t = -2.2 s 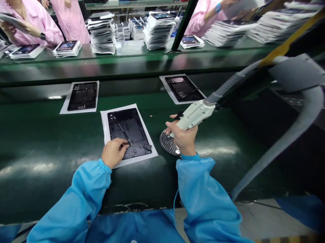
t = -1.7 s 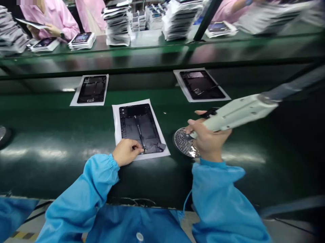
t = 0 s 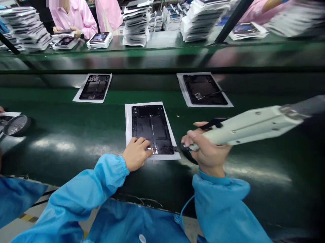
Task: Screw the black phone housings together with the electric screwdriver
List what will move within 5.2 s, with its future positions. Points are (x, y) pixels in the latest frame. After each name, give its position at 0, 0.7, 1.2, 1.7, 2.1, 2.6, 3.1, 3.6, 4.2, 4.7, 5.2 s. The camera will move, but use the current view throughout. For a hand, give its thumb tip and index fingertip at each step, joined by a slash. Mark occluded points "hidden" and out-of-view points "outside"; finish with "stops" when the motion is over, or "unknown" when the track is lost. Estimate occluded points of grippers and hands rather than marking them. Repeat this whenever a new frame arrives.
white electric screwdriver: (249, 126) (185, 126) (246, 121) (249, 120) (241, 120) (222, 123) (177, 131) (178, 132) (192, 127) (232, 126) (222, 127)
black housing on white sheet: (152, 129) (151, 121) (153, 122) (153, 124) (153, 125) (152, 125) (150, 122) (150, 123) (150, 124) (152, 129) (147, 127)
flex cable with small board: (152, 132) (155, 125) (155, 125) (155, 125) (155, 125) (155, 125) (155, 125) (155, 125) (155, 125) (155, 125) (150, 129)
left hand: (149, 152)/(151, 151) (155, 147)/(158, 144) (154, 146)/(157, 140) (151, 149)/(154, 143) (151, 149)/(153, 143) (153, 149)/(154, 141) (153, 150)/(155, 145) (153, 151)/(155, 145) (154, 152)/(155, 144) (129, 131)/(126, 134) (127, 133)/(120, 139)
right hand: (187, 130)/(196, 128) (158, 130)/(162, 128) (190, 125)/(199, 120) (203, 123)/(210, 117) (198, 123)/(204, 119) (176, 126)/(181, 121) (151, 135)/(154, 135) (151, 137)/(154, 132) (158, 133)/(162, 129) (183, 129)/(191, 126) (181, 129)/(186, 137)

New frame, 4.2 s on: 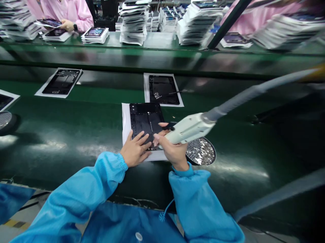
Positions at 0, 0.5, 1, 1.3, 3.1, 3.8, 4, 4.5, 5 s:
white electric screwdriver: (189, 129) (226, 129) (216, 130) (202, 128) (198, 126) (228, 118) (225, 119) stops
black housing on white sheet: (147, 124) (149, 129) (145, 128) (124, 104) (100, 77) stops
black housing on white sheet: (164, 89) (164, 89) (164, 89) (164, 89) hidden (172, 122) (179, 121) (174, 121) (175, 121)
flex cable with small board: (151, 126) (151, 126) (148, 130) (127, 107) hidden hidden hidden hidden hidden
flex cable with small board: (169, 94) (169, 94) (169, 94) (169, 94) hidden (153, 122) (148, 114) (150, 117) (155, 121)
left hand: (150, 152)/(151, 144) (126, 131)/(123, 134) (123, 133)/(116, 139) (102, 104)/(96, 105) unknown
right hand: (156, 134)/(159, 130) (180, 130)/(187, 127) (179, 131)/(182, 138) (176, 129)/(177, 139) (218, 136)/(179, 135) (243, 123)/(204, 114) (239, 123)/(203, 114) (238, 124)/(202, 114) (237, 126)/(203, 115)

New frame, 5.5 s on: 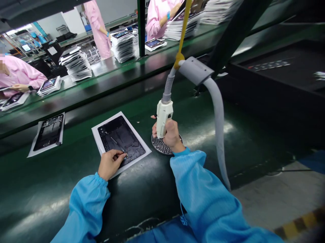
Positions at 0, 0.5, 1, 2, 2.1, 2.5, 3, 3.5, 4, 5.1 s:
white electric screwdriver: (164, 117) (164, 117) (165, 118) (168, 122) (162, 128) (140, 136) (141, 144) (176, 115) (177, 109) (177, 109)
flex cable with small board: (116, 143) (116, 143) (116, 144) (124, 144) stops
left hand: (125, 154)/(124, 155) (126, 155)/(124, 156) (125, 156)/(124, 157) (130, 160)/(127, 161) (131, 160)/(128, 161) (131, 160)/(130, 161) (132, 160)/(131, 161) (133, 159)/(130, 161) (131, 159)/(128, 161) (131, 158)/(127, 161)
right hand: (169, 121)/(152, 118) (169, 122)/(152, 120) (170, 122)/(152, 119) (176, 132)/(150, 125) (164, 140)/(143, 131) (120, 151)/(125, 146) (121, 156)/(124, 147) (150, 131)/(155, 124) (155, 123)/(159, 115) (154, 123)/(158, 117)

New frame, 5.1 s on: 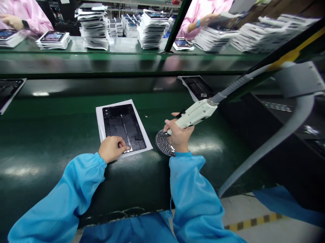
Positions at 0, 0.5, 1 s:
white electric screwdriver: (196, 114) (171, 125) (145, 130)
left hand: (129, 147)/(124, 149) (125, 148)/(122, 148) (121, 147)/(124, 149)
right hand: (166, 120)/(172, 116) (139, 133)/(144, 126) (121, 141)/(125, 134)

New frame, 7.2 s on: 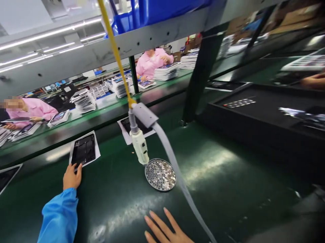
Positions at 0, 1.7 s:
black housing on white sheet: (84, 150) (71, 161)
right hand: (157, 242)/(147, 232) outside/(158, 212)

